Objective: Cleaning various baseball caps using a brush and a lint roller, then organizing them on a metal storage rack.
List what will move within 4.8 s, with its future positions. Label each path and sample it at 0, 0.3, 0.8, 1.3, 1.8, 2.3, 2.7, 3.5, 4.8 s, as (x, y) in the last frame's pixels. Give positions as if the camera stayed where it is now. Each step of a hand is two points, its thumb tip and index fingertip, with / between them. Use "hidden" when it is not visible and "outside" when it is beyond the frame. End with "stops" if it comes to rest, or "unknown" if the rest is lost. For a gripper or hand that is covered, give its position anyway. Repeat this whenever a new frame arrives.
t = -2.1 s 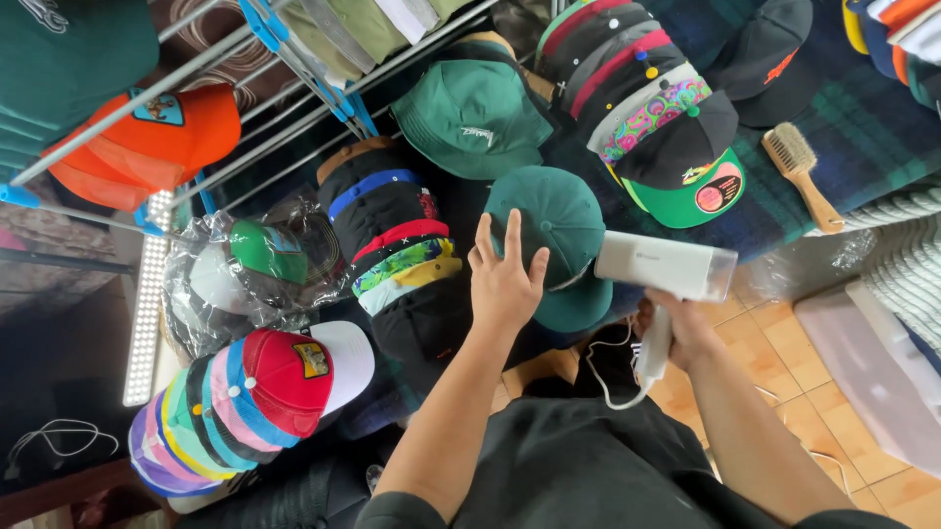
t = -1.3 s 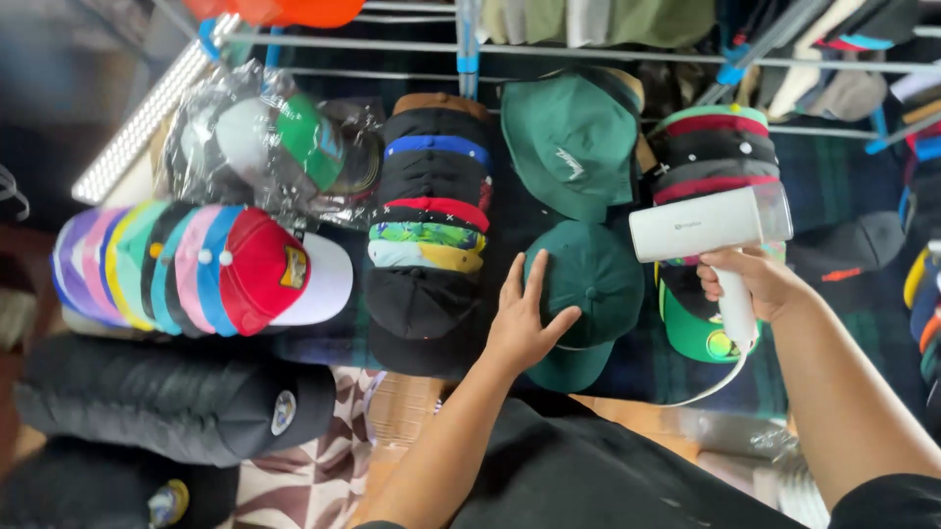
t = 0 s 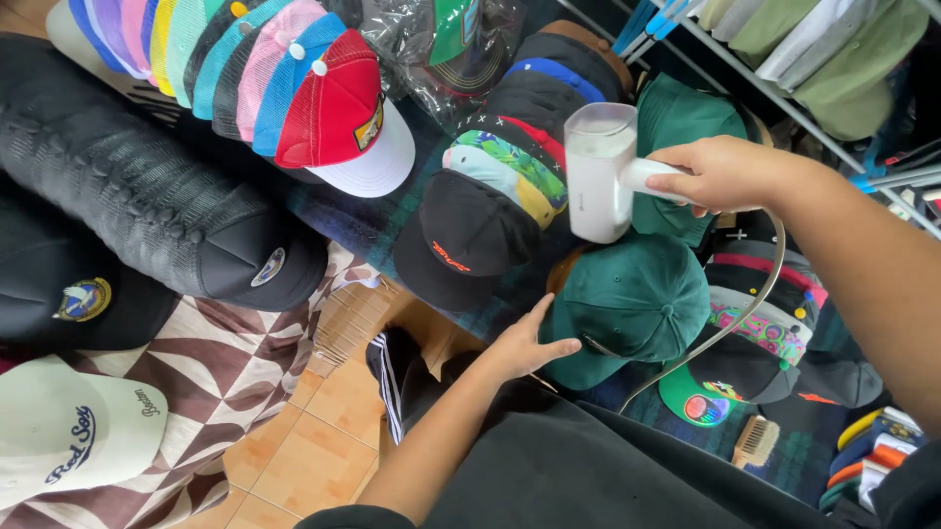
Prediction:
white handheld steamer: (604, 173) (575, 198) (583, 204) (691, 195) (728, 248) (578, 319) (562, 366) (674, 439) (588, 421)
left hand: (580, 345)/(549, 294) (578, 340)/(547, 295) (528, 290)/(528, 298) (530, 296)/(537, 304) (528, 295)/(540, 308) (527, 281)/(533, 300) (537, 294)/(542, 316) (544, 302)/(547, 324) (543, 300)/(555, 325)
right hand: (649, 188)/(651, 194) (635, 219)/(612, 199) (642, 244)/(632, 213) (747, 240)/(733, 208) (769, 316)/(768, 278) (595, 387)/(614, 347) (566, 426)/(598, 398) (642, 485)/(650, 478) (566, 474)/(587, 460)

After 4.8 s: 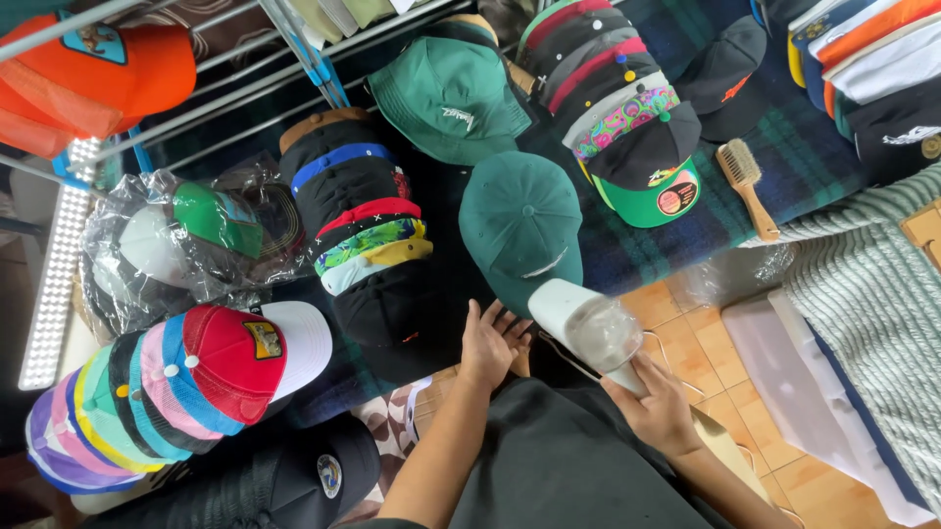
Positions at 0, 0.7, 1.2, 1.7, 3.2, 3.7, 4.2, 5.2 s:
dark green Eagles baseball cap: (522, 229) (522, 229) (522, 229) (522, 229) (532, 220) (535, 215) (553, 216) (548, 266)
white handheld steamer: (587, 326) (709, 233) (632, 210) (633, 171) (622, 175) stops
left hand: (471, 297)/(505, 294) (465, 296)/(499, 293) (461, 275)/(483, 273) (448, 240)/(454, 235) (461, 218)/(461, 209) (491, 247)/(460, 223) (501, 258)/(455, 210) (489, 269)/(492, 270)
right hand: (610, 377)/(616, 349) (657, 292)/(661, 281) (669, 244)/(637, 223) (618, 207)/(601, 191) (578, 170)/(561, 162) (586, 184)/(576, 164) (625, 192)/(609, 155) (597, 211)/(591, 211)

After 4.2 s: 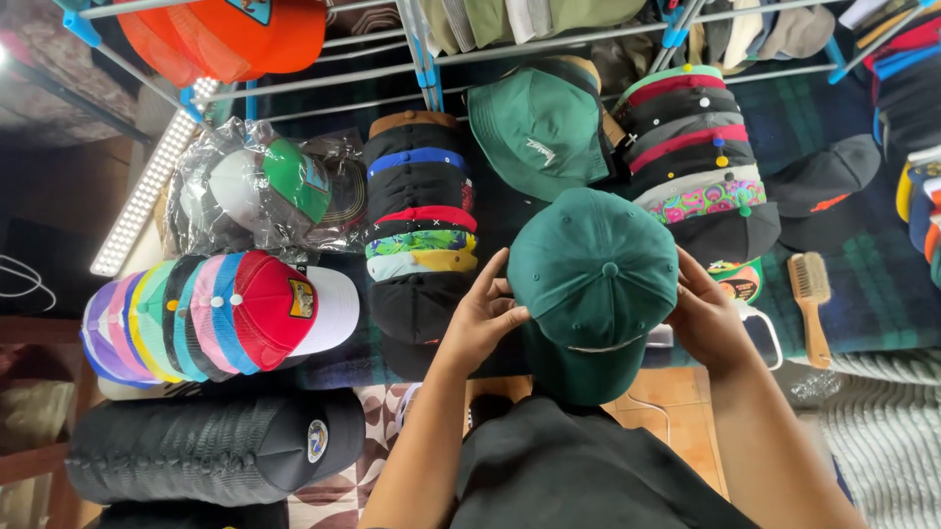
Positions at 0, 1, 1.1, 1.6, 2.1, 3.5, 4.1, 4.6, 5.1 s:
dark green Eagles baseball cap: (593, 287) (573, 327) (571, 325) (568, 315) (575, 305) (598, 286) (705, 229) (645, 194) (540, 145)
left hand: (529, 312)/(502, 252) (516, 311)/(519, 312) (517, 304)/(520, 300) (512, 286)/(511, 292) (570, 269)/(506, 269) (507, 248)/(519, 239) (622, 169)/(666, 173) (555, 175)/(594, 163) (498, 199)/(504, 177)
right hand: (670, 285)/(665, 244) (638, 290)/(632, 288) (631, 284)/(628, 282) (631, 275)/(631, 277) (617, 273)/(634, 259) (678, 257)/(650, 253) (772, 186)/(735, 180) (706, 139)/(666, 144) outside

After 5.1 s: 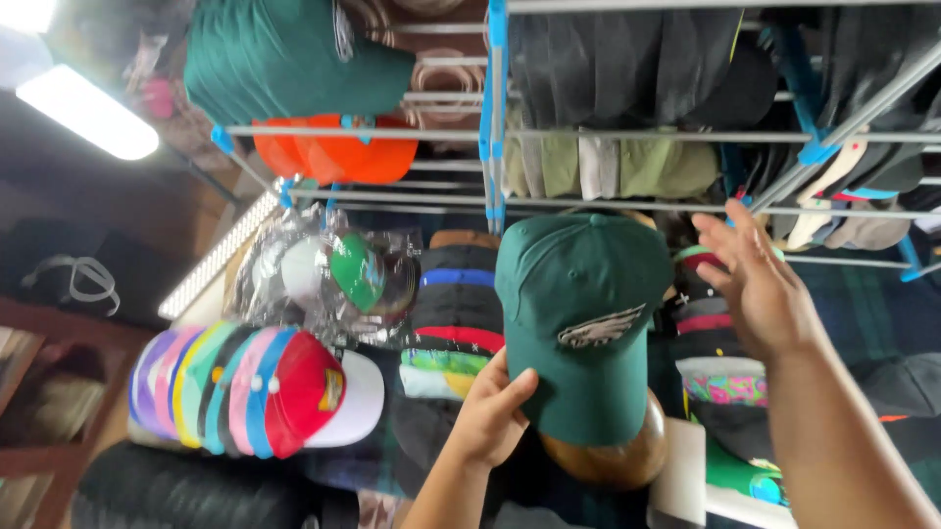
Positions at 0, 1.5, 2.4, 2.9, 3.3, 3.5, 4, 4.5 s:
dark green Eagles baseball cap: (584, 320) (357, 43) (361, 63) stops
black cap with orange logo: (897, 404) (897, 404) (897, 404) (897, 404) (897, 404) (897, 404) (897, 404) outside
left hand: (533, 369)/(543, 341) (353, 109)/(350, 91) (366, 228)/(382, 208) (560, 394)/(573, 382) (764, 460)/(767, 443) (771, 469)/(767, 451) (804, 488)/(793, 467) (757, 445)/(746, 429)
right hand: (742, 229)/(720, 205) (438, 70)/(462, 51) (441, 195)/(433, 170) (703, 454)/(689, 436) (830, 525)/(815, 508) (876, 520)/(875, 505) (915, 432)/(914, 445) outside

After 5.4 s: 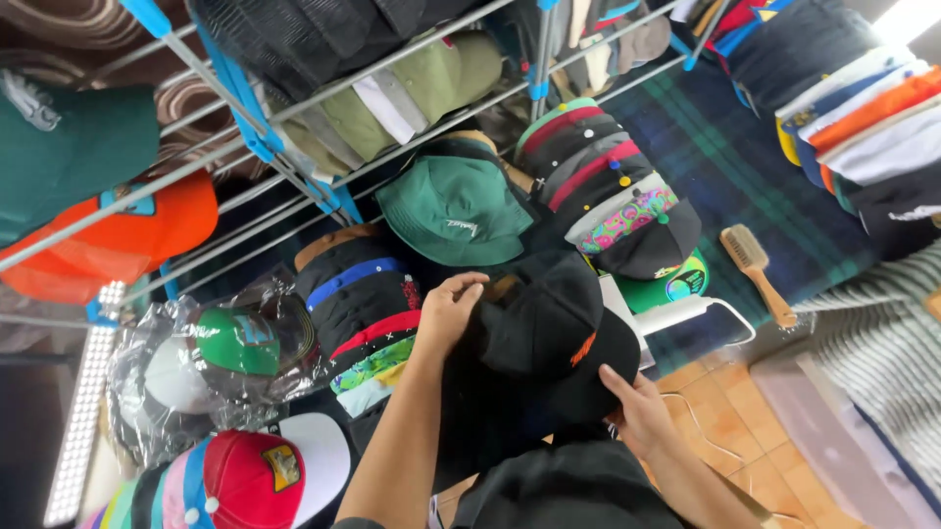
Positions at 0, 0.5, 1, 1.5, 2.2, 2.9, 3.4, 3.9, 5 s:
black cap with orange logo: (556, 326) (536, 345) (520, 339) stops
stack of assorted caps with green front brim: (607, 200) (607, 200) (607, 200) (607, 200) (605, 209) (620, 198) (634, 196) (635, 199) (650, 198)
left hand: (476, 286)/(486, 280) (494, 283)/(502, 278) (456, 292)/(466, 286) (669, 261)/(666, 242) (599, 273)/(574, 266) (607, 191)/(593, 192) (603, 198)/(585, 204) (572, 170)/(557, 176) (567, 144)/(560, 139)
right hand: (605, 368)/(597, 363) (564, 395)/(566, 404) (661, 378)/(653, 377) (733, 243)/(730, 238) (719, 239)/(713, 234) (680, 185)/(665, 172) (713, 172)/(692, 163) (701, 152)/(674, 149) (739, 300)/(757, 252)

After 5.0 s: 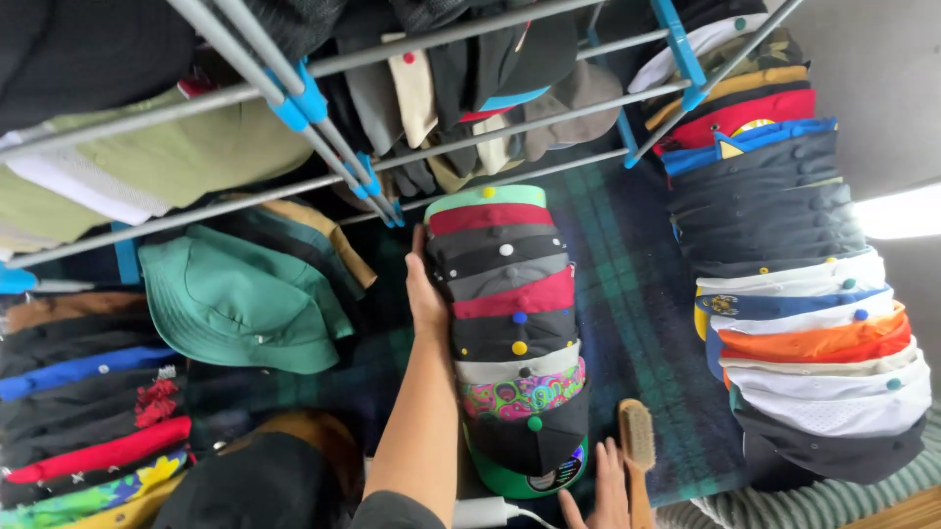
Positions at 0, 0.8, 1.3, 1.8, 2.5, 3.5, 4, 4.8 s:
black cap with orange logo: (262, 485) (262, 485) (262, 485) (262, 485) (262, 485) (262, 485) (266, 523) (308, 492)
stack of assorted caps with green front brim: (510, 335) (548, 323) (575, 311) (589, 302) (611, 280) (609, 271) (585, 291) (585, 291)
left hand: (409, 252)/(420, 228) (475, 394)/(480, 359) (476, 338)/(469, 310) (502, 271)/(498, 251) (599, 167)/(579, 146) (565, 367)/(560, 317) outside/(122, 526) outside
right hand: (565, 491)/(604, 445) (584, 457)/(605, 417) (633, 434)/(663, 386) (592, 411)/(656, 366) (597, 404)/(666, 360) (639, 410)/(713, 390) outside/(184, 491) (318, 522)/(334, 488)

